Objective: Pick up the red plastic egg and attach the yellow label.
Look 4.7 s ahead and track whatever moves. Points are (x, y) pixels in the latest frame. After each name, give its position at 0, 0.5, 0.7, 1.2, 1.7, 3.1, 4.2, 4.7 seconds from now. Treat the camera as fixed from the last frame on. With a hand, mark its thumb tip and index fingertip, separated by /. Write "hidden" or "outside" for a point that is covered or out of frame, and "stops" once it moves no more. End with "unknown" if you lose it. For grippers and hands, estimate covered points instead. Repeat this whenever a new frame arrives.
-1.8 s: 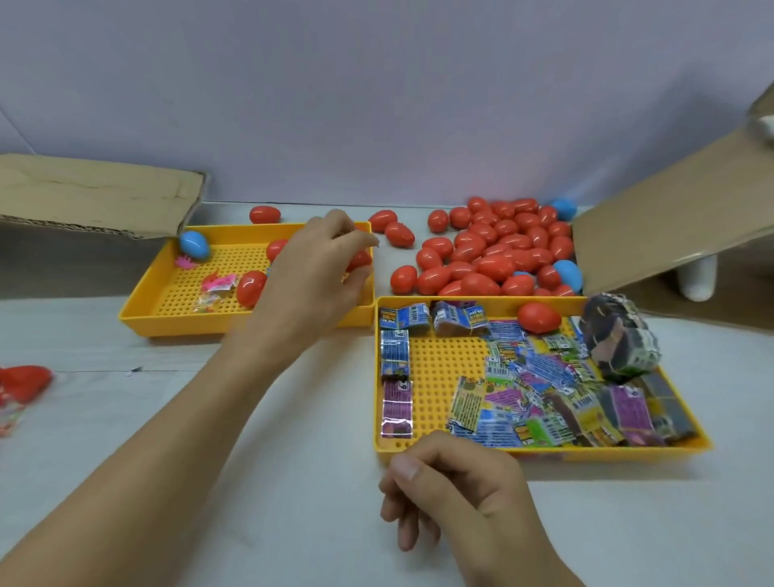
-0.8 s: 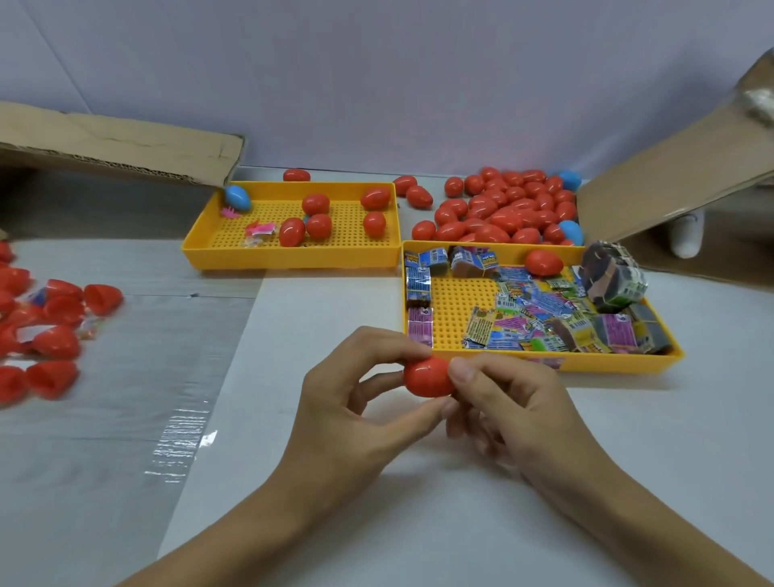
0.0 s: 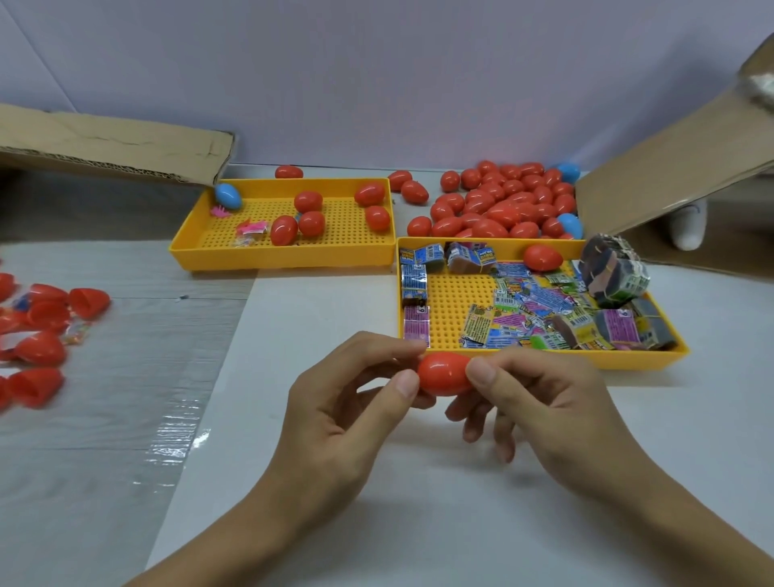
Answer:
red plastic egg: (444, 374) (418, 362) (405, 361) (357, 362) (384, 379) (388, 392) (396, 396) (388, 400)
yellow label sleeve: (478, 323) (478, 323) (478, 323) (461, 331) (437, 364) (452, 387) (455, 392) (451, 405)
blue label sleeve: (501, 338) (501, 338) (501, 338) (476, 341) (472, 411) (474, 446) stops
left hand: (406, 375)/(423, 348) (429, 388)/(414, 342) (417, 375)/(416, 323) (379, 352)/(415, 347) (428, 376)/(432, 374) (434, 393)/(440, 394) (451, 421)/(441, 402) (440, 420)/(429, 425)
right hand: (468, 362)/(455, 385) (508, 297)/(506, 316) (471, 296)/(476, 265) (462, 317)/(474, 315) (447, 356)/(470, 404) (467, 384)/(464, 379) (452, 396)/(443, 390) (460, 394)/(451, 375)

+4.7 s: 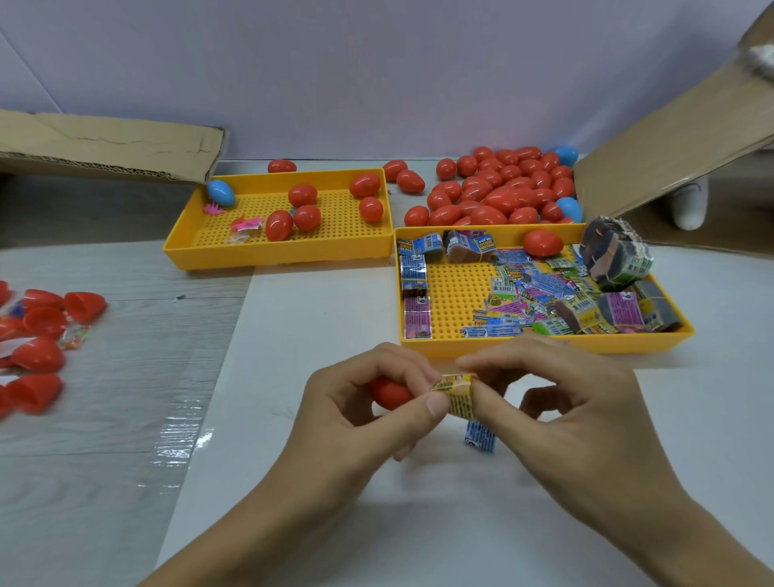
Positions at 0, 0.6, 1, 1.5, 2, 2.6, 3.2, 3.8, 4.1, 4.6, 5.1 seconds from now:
red plastic egg: (391, 392) (410, 378) (414, 390) (420, 388) (420, 390) (430, 396) (445, 392) (455, 395) (451, 395) (458, 401) (457, 401)
yellow label sleeve: (455, 395) (465, 384) (463, 396) (464, 399) (460, 405) (468, 405) (478, 406) (479, 408) (475, 402) (478, 415) (477, 415)
left hand: (445, 410)/(433, 416) (432, 392)/(434, 338) (435, 395)/(453, 361) (438, 401)/(451, 357) (440, 400)/(452, 345) (442, 404)/(435, 352) (451, 407)/(448, 336) (457, 411)/(457, 336) (454, 412)/(448, 338) (454, 420)/(450, 332) (459, 421)/(459, 350)
right hand: (464, 384)/(453, 365) (475, 370)/(465, 354) (467, 382)/(461, 359) (469, 382)/(457, 358) (467, 387)/(455, 365) (474, 398)/(459, 387) (473, 383)/(447, 358) (473, 379)/(440, 379) (474, 370)/(431, 374) (469, 380)/(435, 386) (474, 388)/(438, 395)

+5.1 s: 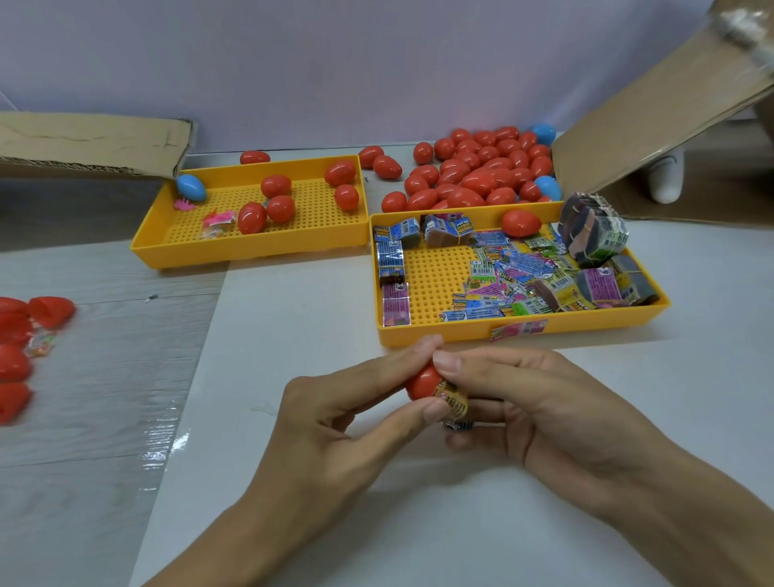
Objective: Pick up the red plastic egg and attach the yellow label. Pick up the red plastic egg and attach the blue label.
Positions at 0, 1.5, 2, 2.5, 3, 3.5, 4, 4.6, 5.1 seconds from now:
red plastic egg: (431, 385) (469, 296) outside hidden hidden hidden hidden hidden hidden
yellow label sleeve: (451, 398) (476, 297) outside hidden hidden hidden hidden hidden hidden
red plastic egg: (347, 197) (347, 197) (347, 197) (347, 197) (342, 186) (431, 363) (433, 376) (436, 377) (404, 365)
left hand: (434, 405)/(432, 334) (383, 337)/(408, 344) unknown
right hand: (445, 371)/(413, 380) (472, 316)/(467, 273) outside (367, 391)/(421, 428) (399, 367)/(454, 398) (498, 312)/(451, 355) (441, 391)/(426, 360) (446, 411)/(435, 360) (463, 369)/(450, 355)

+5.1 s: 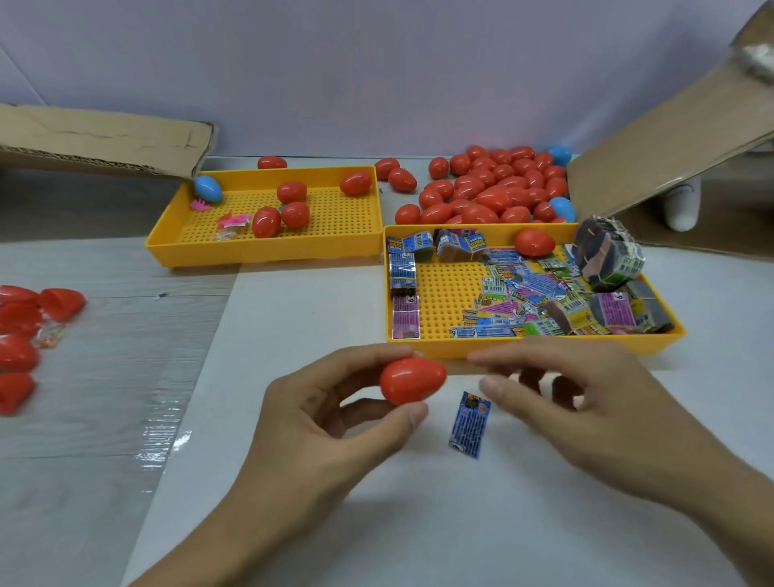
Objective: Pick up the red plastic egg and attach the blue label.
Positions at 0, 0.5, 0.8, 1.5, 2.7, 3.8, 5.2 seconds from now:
blue label sleeve: (469, 424) (481, 411) (460, 427) (447, 395) (465, 424) (461, 423) (485, 431)
red plastic egg: (412, 380) (365, 377) (398, 417) (376, 396) (415, 397) (421, 405) (455, 425)
left hand: (425, 417)/(419, 350) (370, 395)/(410, 382) (466, 438)/(447, 438) (436, 406)/(441, 388) (442, 428)/(445, 376) (446, 436)/(447, 362) (469, 453)/(450, 361)
right hand: (474, 388)/(461, 373) (470, 425)/(474, 416) (450, 453)/(439, 387) (462, 410)/(449, 407) (473, 408)/(456, 385) (473, 410)/(453, 397) (464, 395)/(427, 414)

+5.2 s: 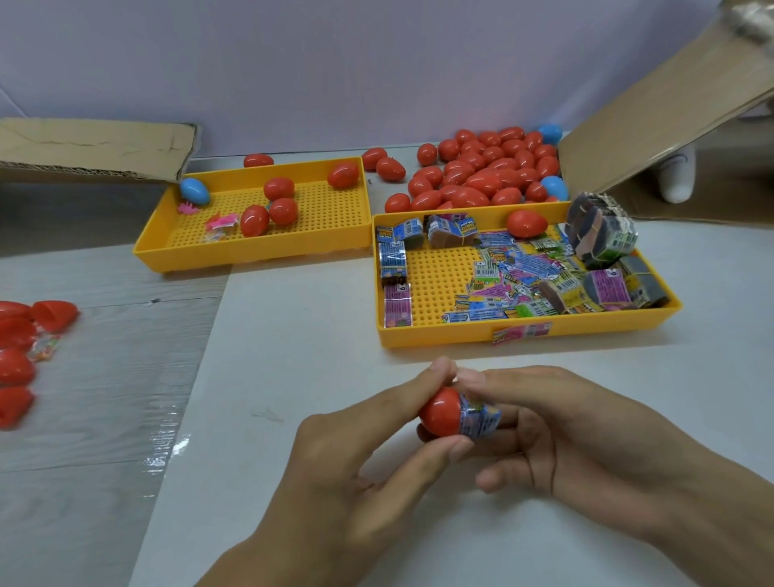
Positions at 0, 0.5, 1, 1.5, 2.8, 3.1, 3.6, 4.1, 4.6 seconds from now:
blue label sleeve: (478, 416) (480, 418) (469, 417) (448, 383) hidden hidden hidden hidden hidden
red plastic egg: (449, 413) (451, 410) (451, 412) (446, 383) hidden hidden hidden hidden hidden
red plastic egg: (254, 220) (254, 220) (254, 220) (254, 220) (254, 220) (254, 220) (251, 183) (433, 380) (438, 360)
left hand: (463, 440)/(440, 349) (464, 436)/(449, 347) (463, 430)/(447, 350) (442, 418)/(433, 342) (425, 411)/(442, 389) (385, 325)/(372, 314) (276, 186)/(264, 161) (456, 407)/(448, 346) (432, 383)/(440, 339)
right hand: (454, 382)/(420, 403) (461, 393)/(420, 401) (445, 386)/(416, 412) (456, 411)/(440, 373) outside (417, 408)/(402, 422) (430, 407)/(398, 429) (474, 333)/(441, 415) (461, 380)/(429, 364)

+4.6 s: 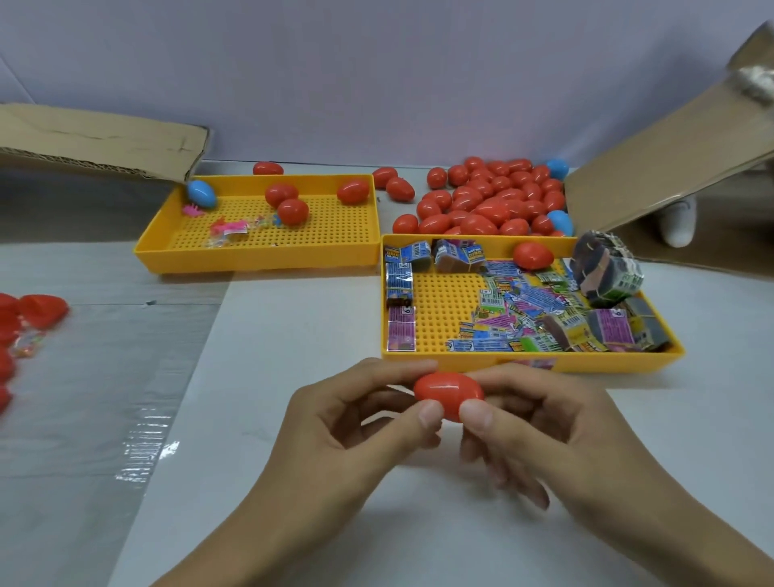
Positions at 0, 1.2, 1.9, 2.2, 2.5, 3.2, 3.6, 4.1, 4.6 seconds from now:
red plastic egg: (449, 395) (450, 426) (450, 404) (452, 400) (452, 408) (420, 381) (408, 397) (408, 435) (427, 448)
blue label sleeve: (487, 345) (487, 345) (487, 345) (487, 345) (487, 345) (487, 345) (513, 322) (466, 427) (457, 417)
left hand: (442, 418)/(450, 371) (431, 377)/(446, 389) (440, 437)/(433, 370) (442, 437)/(440, 371) (453, 446)/(445, 376) (428, 405)/(419, 357) (414, 411)/(423, 379) (478, 450)/(471, 445) (440, 415)/(469, 439)
right hand: (475, 419)/(438, 397) (461, 392)/(450, 453) (473, 430)/(465, 385) (471, 434)/(467, 382) (479, 412)/(463, 384) (473, 385)/(489, 332) (518, 335)/(506, 326) (478, 408)/(472, 464) (491, 428)/(458, 352)

